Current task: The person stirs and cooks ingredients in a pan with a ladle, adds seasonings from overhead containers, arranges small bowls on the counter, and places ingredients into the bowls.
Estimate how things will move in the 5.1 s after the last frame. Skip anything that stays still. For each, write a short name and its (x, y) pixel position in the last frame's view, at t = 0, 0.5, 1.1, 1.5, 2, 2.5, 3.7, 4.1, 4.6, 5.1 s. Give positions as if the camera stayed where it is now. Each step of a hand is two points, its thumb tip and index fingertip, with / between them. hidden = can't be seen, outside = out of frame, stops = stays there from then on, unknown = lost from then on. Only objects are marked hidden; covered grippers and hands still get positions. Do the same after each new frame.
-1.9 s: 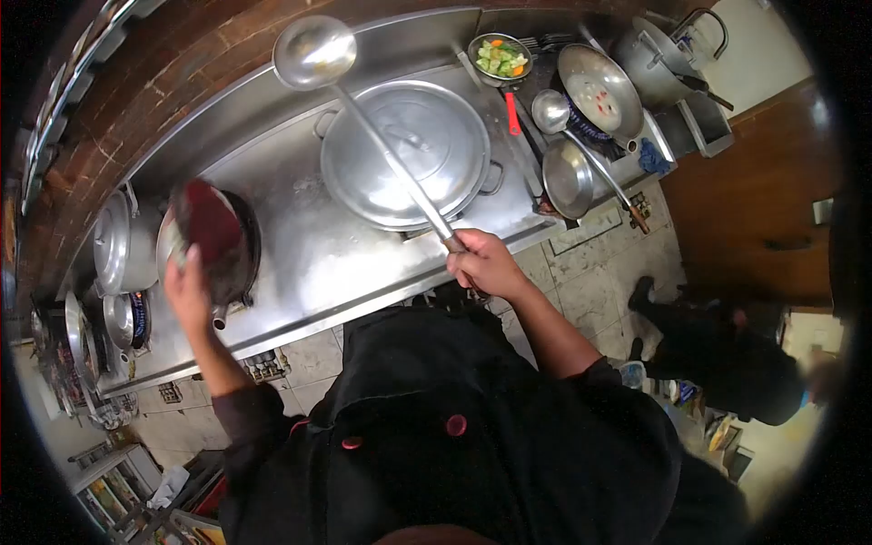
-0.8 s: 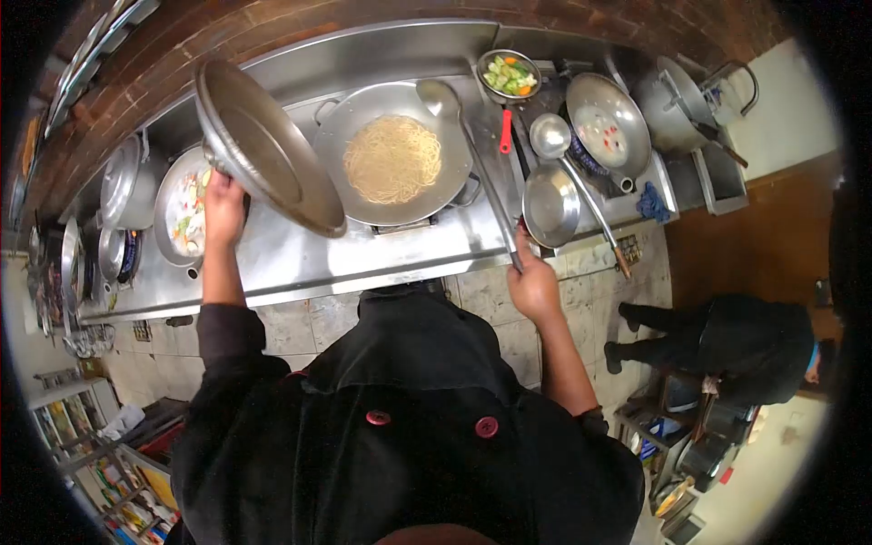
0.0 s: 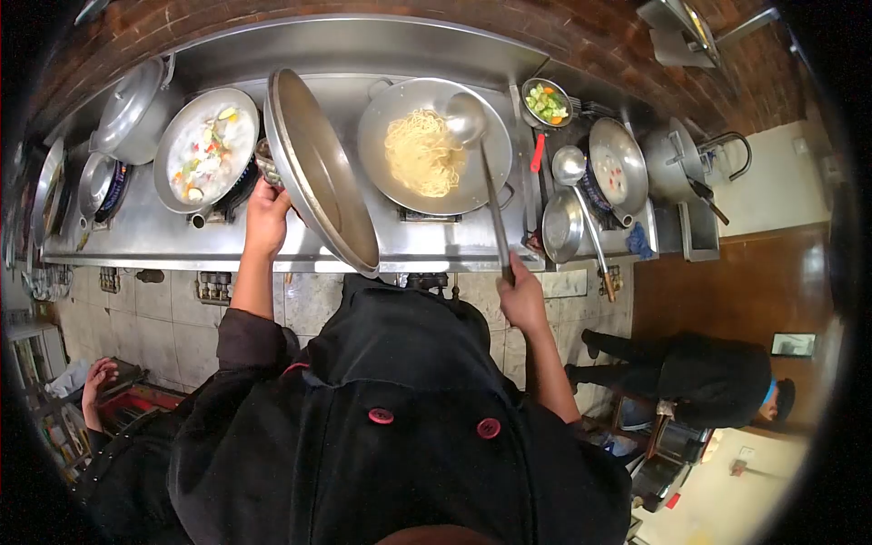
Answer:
long steel ladle with wooden grip: (486, 170) (476, 157) (484, 208) (530, 203) (489, 222) stops
large aluminium wok lid: (322, 173) (319, 173) (386, 133) (437, 154) (428, 144) (421, 135) stops
round red patterned pot holder: (268, 166) (269, 162) (332, 137) (407, 123) (398, 127) (388, 109) (306, 225) stops
shallow round metal plate: (561, 225) (561, 225) (561, 225) (561, 225) (561, 225) (572, 236) (475, 194) (451, 208) (391, 272) outside
left hand: (293, 181)/(290, 166) (288, 182)/(287, 165) (342, 128)/(344, 114) (441, 124)/(433, 106) (448, 123)/(441, 105) (444, 98)/(427, 77) (290, 278)/(279, 271) (298, 282)/(288, 273) (395, 382)/(387, 383) (449, 456)/(442, 450)
right hand: (505, 274)/(515, 245) (515, 255)/(517, 223) (503, 316)/(512, 288) (527, 288)/(541, 267) (526, 268)/(525, 259) (573, 269)/(571, 268) (523, 229)/(521, 221) (504, 237)/(501, 230) (429, 248)/(417, 238) outside

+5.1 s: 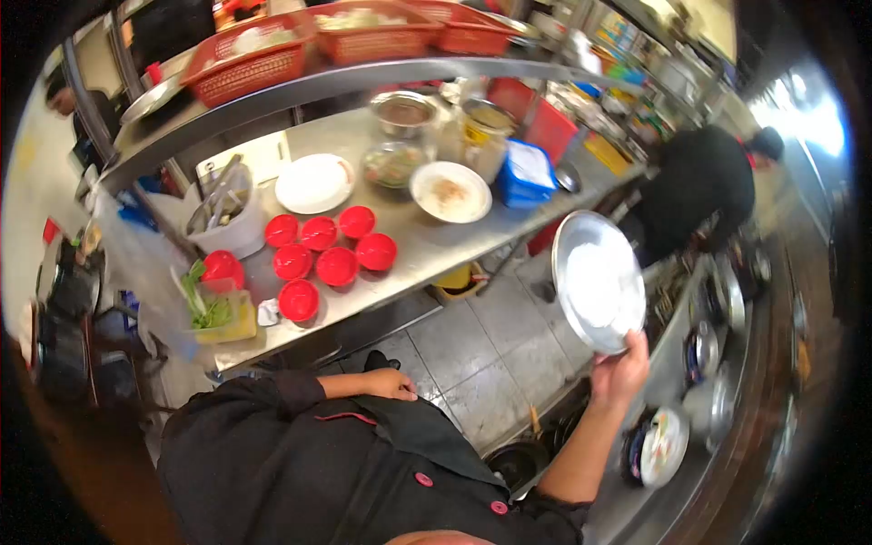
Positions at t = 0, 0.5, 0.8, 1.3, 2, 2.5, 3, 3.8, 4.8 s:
shallow round metal plate: (598, 281) (518, 15) (501, 11) hidden hidden hidden hidden hidden hidden
long steel ladle with wooden grip: hidden hidden hidden hidden hidden hidden hidden outside (647, 473)
left hand: (415, 396)/(412, 390) (384, 305)/(395, 304) (385, 294)/(398, 292) (424, 354)/(434, 363) (377, 539)/(379, 532) (382, 489)/(376, 479) (343, 419)/(352, 422) (425, 397)/(416, 396) (484, 347)/(477, 343)
right hand: (632, 328)/(627, 316) (553, 25)/(551, 25) (532, 63)/(520, 59) (534, 428)/(536, 420) unknown

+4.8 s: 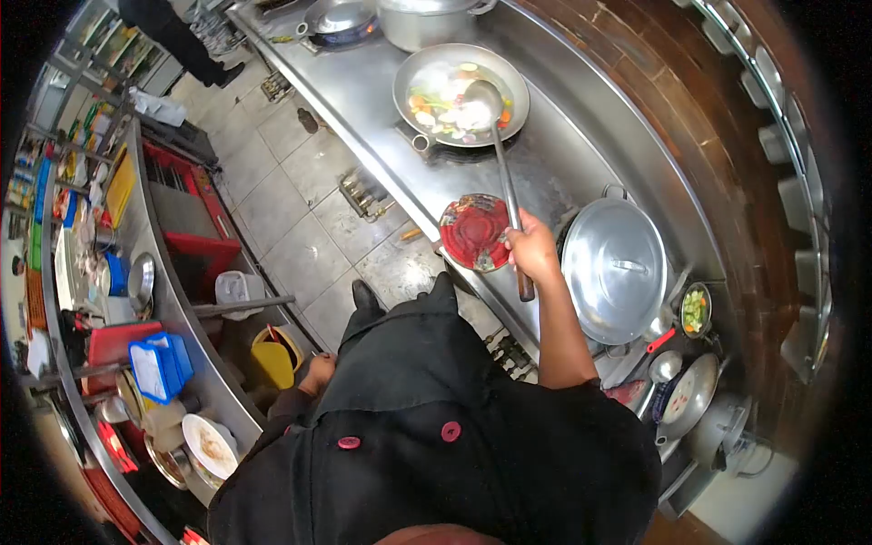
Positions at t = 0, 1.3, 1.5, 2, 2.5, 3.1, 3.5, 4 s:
long steel ladle with wooden grip: (503, 170) (429, 134) (422, 138) (439, 169) (440, 171) (457, 131) (456, 126) (439, 132)
left hand: (336, 350)/(334, 353) (356, 106)/(356, 110) (412, 82)/(405, 84) (430, 89)/(427, 88) (413, 92)/(413, 94) (376, 69)/(376, 65) (275, 190)/(269, 196) (279, 225)/(272, 229)
right hand: (510, 229)/(514, 207) (426, 217)/(437, 197) (410, 232)/(426, 203) (416, 249)/(432, 225) (436, 239)/(440, 219) (439, 185)/(443, 171) (444, 175)/(448, 161) (436, 177)/(440, 171)

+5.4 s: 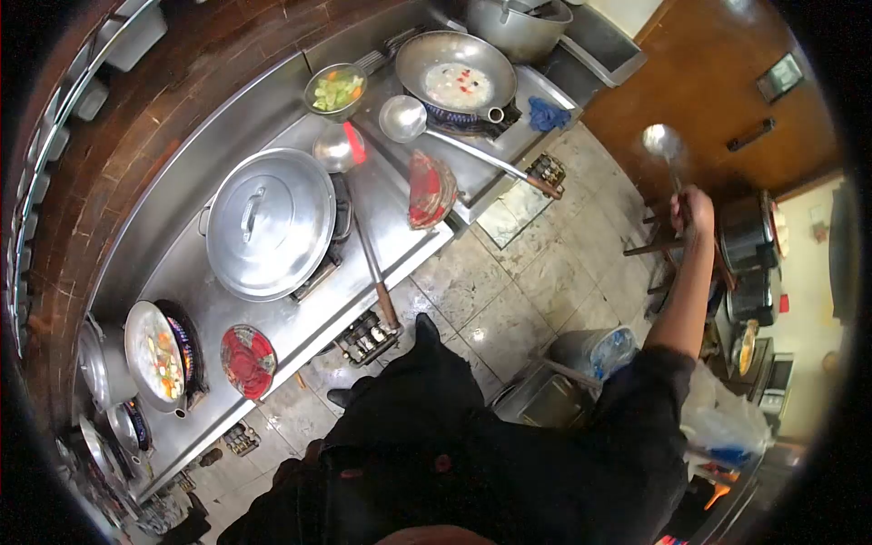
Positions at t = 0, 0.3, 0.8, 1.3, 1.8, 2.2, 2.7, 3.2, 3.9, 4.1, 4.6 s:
long steel ladle with wooden grip: (677, 184) (689, 78) (533, 124) (231, 328) (217, 335) stops
small metal seasoning spoon: hidden hidden hidden hidden hidden hidden hidden (23, 204) (46, 319) (111, 360) hidden
left hand: (331, 438)/(329, 440) (342, 435)/(340, 439) (354, 428)/(352, 438) (325, 452)/(328, 453) (303, 482)/(312, 485) (314, 485)/(310, 476) (316, 475)/(313, 470) (316, 476)/(313, 472) (328, 480)/(325, 478) (326, 479)/(322, 477) (332, 484)/(331, 482)
right hand: (686, 183)/(678, 194) (671, 94)/(673, 101) (512, 224)/(512, 215) (274, 367)/(280, 369) (196, 335)/(202, 329) unknown

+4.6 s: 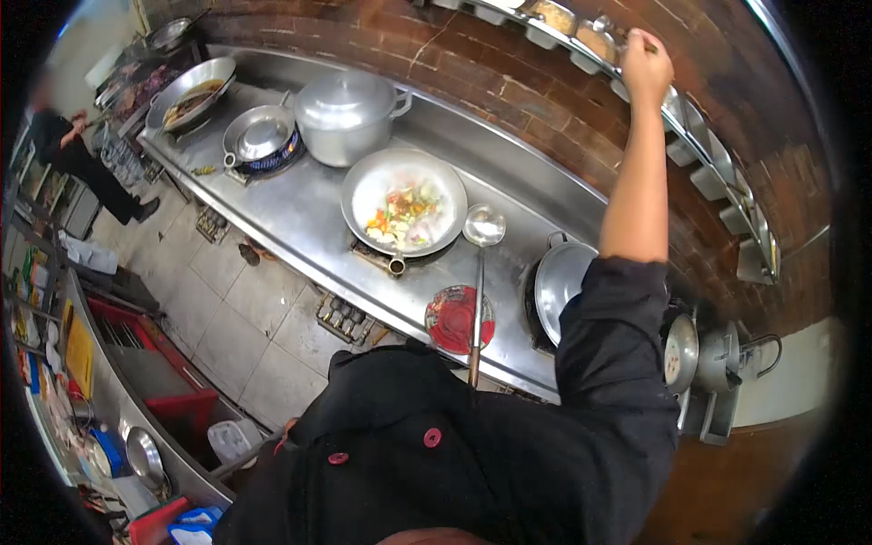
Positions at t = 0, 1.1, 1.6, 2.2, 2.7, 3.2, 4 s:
small metal seasoning spoon: (613, 35) (597, 58) (507, 76) (599, 43) (623, 53) (483, 152) hidden
right hand: (635, 29)/(638, 29) (637, 75)/(631, 69) (522, 108)/(521, 98) (613, 35)/(614, 37) (651, 53)/(645, 47) (520, 151)/(510, 152) (603, 55)/(622, 52)

